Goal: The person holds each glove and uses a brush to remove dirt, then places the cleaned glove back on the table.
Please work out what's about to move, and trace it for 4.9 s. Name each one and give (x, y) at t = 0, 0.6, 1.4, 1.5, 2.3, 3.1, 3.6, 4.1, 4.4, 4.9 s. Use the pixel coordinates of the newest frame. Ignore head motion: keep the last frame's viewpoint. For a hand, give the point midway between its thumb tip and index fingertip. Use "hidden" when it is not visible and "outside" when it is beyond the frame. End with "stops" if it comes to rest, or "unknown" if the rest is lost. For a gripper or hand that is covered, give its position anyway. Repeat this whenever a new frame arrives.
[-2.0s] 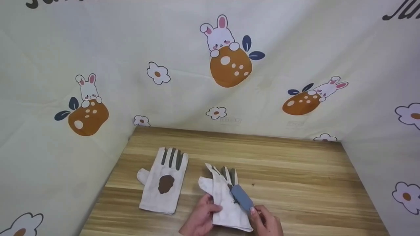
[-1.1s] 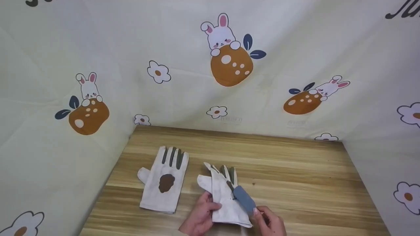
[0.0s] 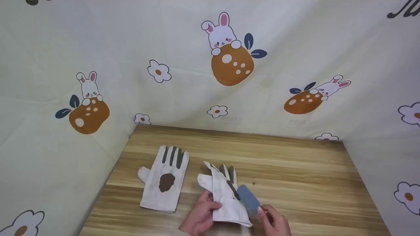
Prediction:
blue scrub brush: (253, 204) (252, 204) (248, 205) (248, 204) (245, 203) (245, 203) (242, 206) (248, 202) (241, 204) (247, 200)
right hand: (255, 211) (254, 211) (251, 211) (251, 211) (248, 210) (248, 209) (245, 213) (250, 209) (243, 211) (249, 208)

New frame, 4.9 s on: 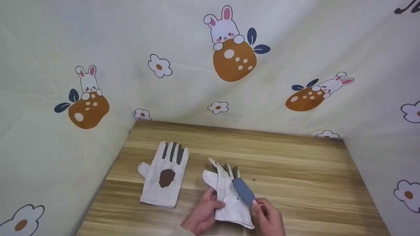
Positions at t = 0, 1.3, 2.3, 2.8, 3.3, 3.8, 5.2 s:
blue scrub brush: (247, 197) (247, 201) (242, 203) (240, 204) (243, 202) (247, 202) (244, 205)
right hand: (249, 204) (250, 208) (245, 211) (242, 212) (247, 211) (250, 210) (246, 213)

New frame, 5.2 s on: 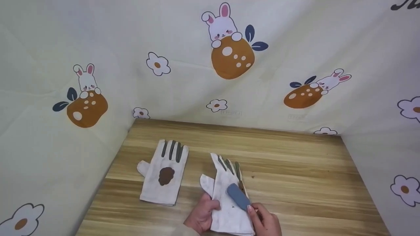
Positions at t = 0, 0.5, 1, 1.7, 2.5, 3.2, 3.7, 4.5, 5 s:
blue scrub brush: (243, 202) (242, 202) (242, 202) (242, 202) (244, 202) (245, 203) (246, 203) (249, 202) (254, 196)
right hand: (246, 209) (245, 209) (245, 209) (246, 209) (248, 208) (249, 208) (250, 209) (252, 208) (257, 206)

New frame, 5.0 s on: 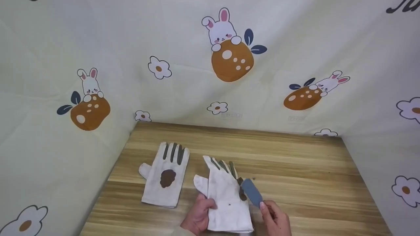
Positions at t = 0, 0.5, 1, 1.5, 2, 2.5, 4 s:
blue scrub brush: (255, 197) (252, 206) (257, 202) (262, 201) (261, 202) (258, 204) (257, 196)
brown clump of mud: (241, 189) (239, 183) (241, 184) (258, 182) stops
left hand: (215, 197) (213, 198) (211, 198) (211, 197) (211, 198) (211, 197) (215, 188)

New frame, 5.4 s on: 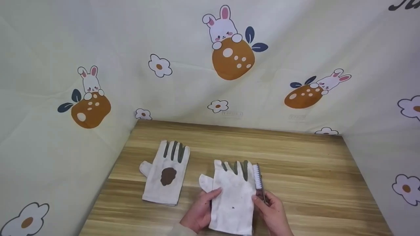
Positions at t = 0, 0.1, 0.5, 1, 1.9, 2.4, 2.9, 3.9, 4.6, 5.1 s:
white work glove with grey palm: (232, 197) (233, 195) (234, 189) (232, 186) (237, 187) (238, 191) (238, 207) (235, 199) stops
blue scrub brush: (260, 186) (261, 185) (263, 185) (265, 184) (264, 183) (265, 183) (266, 181) (268, 180) (268, 181) (273, 180)
left hand: (221, 188) (221, 189) (220, 189) (220, 190) (225, 196) (226, 193) (223, 193) (220, 190) (219, 193) (224, 195)

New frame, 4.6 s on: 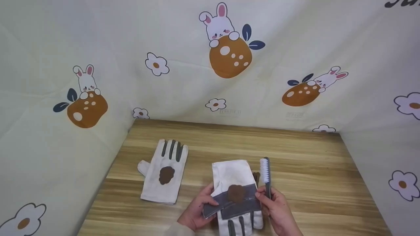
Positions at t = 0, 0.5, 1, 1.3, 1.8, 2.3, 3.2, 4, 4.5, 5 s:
blue scrub brush: (266, 179) (271, 178) (266, 178) (263, 179) (259, 180) (251, 188) (233, 201) (232, 201) (234, 199) (237, 197)
left hand: (217, 192) (222, 194) stops
right hand: (254, 195) (256, 193) (254, 193) (254, 192) (253, 192) (251, 200) (236, 210) (236, 210) (238, 208) (240, 206)

